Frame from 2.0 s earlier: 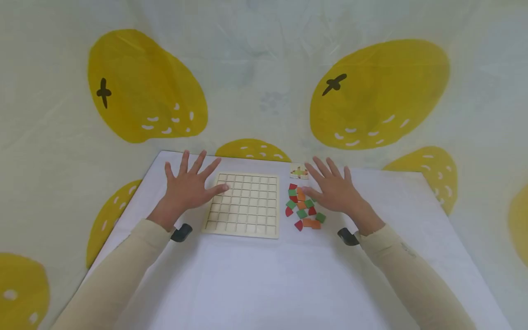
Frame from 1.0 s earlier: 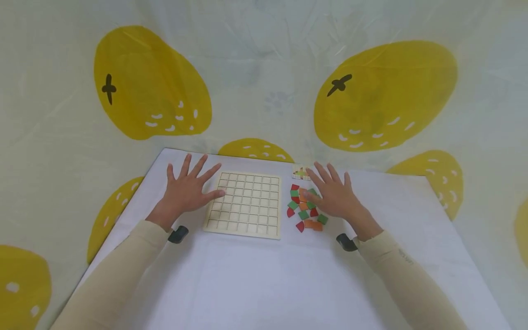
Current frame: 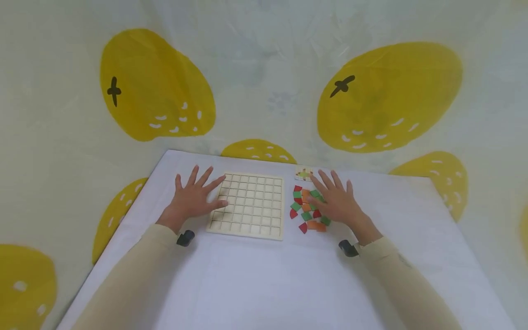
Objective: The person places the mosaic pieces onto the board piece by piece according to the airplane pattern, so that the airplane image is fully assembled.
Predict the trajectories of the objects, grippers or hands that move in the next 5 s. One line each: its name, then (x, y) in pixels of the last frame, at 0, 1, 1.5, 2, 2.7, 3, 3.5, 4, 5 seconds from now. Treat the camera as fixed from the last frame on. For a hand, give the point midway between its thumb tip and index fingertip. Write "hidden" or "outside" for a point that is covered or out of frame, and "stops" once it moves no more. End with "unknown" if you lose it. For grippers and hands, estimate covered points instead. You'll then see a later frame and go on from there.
right hand: (315, 188) (315, 193) (315, 193) (315, 194) (320, 199) (326, 201) (335, 203) stops

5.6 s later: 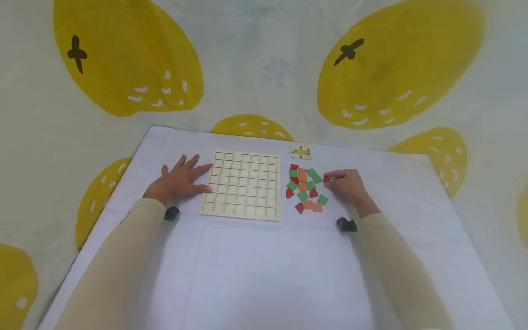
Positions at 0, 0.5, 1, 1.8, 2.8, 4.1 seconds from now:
red quarter-circle mosaic piece: (326, 179) (326, 179) (325, 179) (326, 181) (324, 181) (302, 175)
right hand: (332, 179) (331, 180) (331, 180) (331, 181) (328, 182) (306, 176)

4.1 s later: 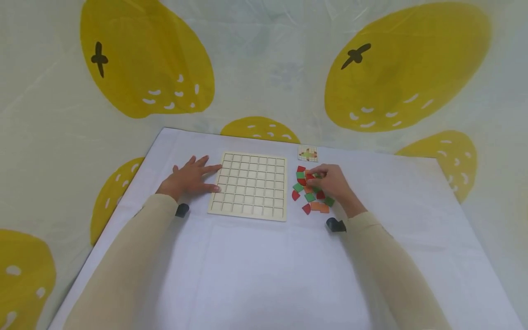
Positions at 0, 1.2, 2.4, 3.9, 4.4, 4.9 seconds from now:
red quarter-circle mosaic piece: (309, 176) (296, 178) (287, 176) (280, 175) stops
right hand: (313, 177) (299, 179) (290, 178) (282, 177) stops

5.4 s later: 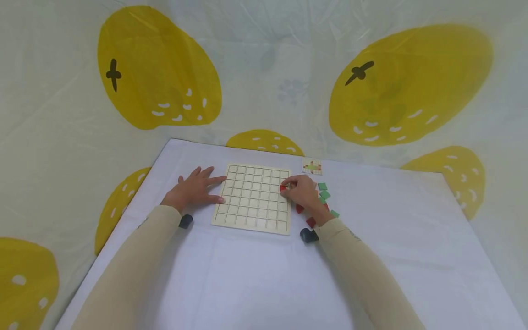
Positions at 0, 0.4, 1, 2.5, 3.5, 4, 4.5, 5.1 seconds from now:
orange square mosaic piece: hidden hidden hidden (313, 202) (310, 201) (306, 199) (301, 199) (296, 200)
right hand: (286, 189) (296, 189) (312, 197) (319, 203) (316, 202) (311, 201) (306, 201) (301, 202)

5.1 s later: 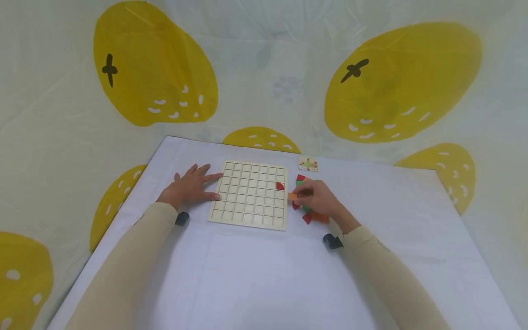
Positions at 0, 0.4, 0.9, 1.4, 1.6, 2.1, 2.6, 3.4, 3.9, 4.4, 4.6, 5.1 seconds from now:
orange square mosaic piece: (292, 196) (290, 196) (286, 196) (284, 195) (284, 195) (282, 195) stops
right hand: (297, 198) (295, 198) (292, 197) (289, 197) (289, 197) (287, 196) stops

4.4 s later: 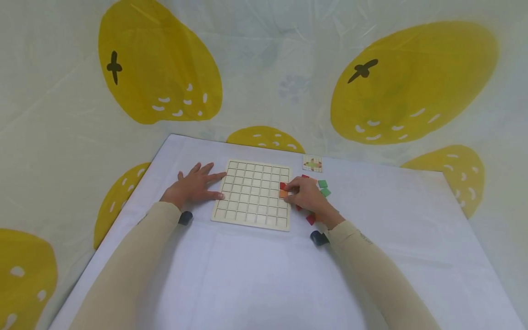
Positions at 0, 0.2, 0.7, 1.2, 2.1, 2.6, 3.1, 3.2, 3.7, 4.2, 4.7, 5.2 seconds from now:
red quarter-circle mosaic piece: (311, 218) (311, 218) (311, 218) (311, 218) (311, 218) (311, 218) (310, 218) (310, 217) (307, 217) (302, 214) (300, 211) (295, 209)
right hand: (288, 195) (288, 195) (288, 195) (290, 194) (312, 213) (312, 220) (312, 219) (312, 220) (308, 219) (305, 217) (302, 213) (297, 211)

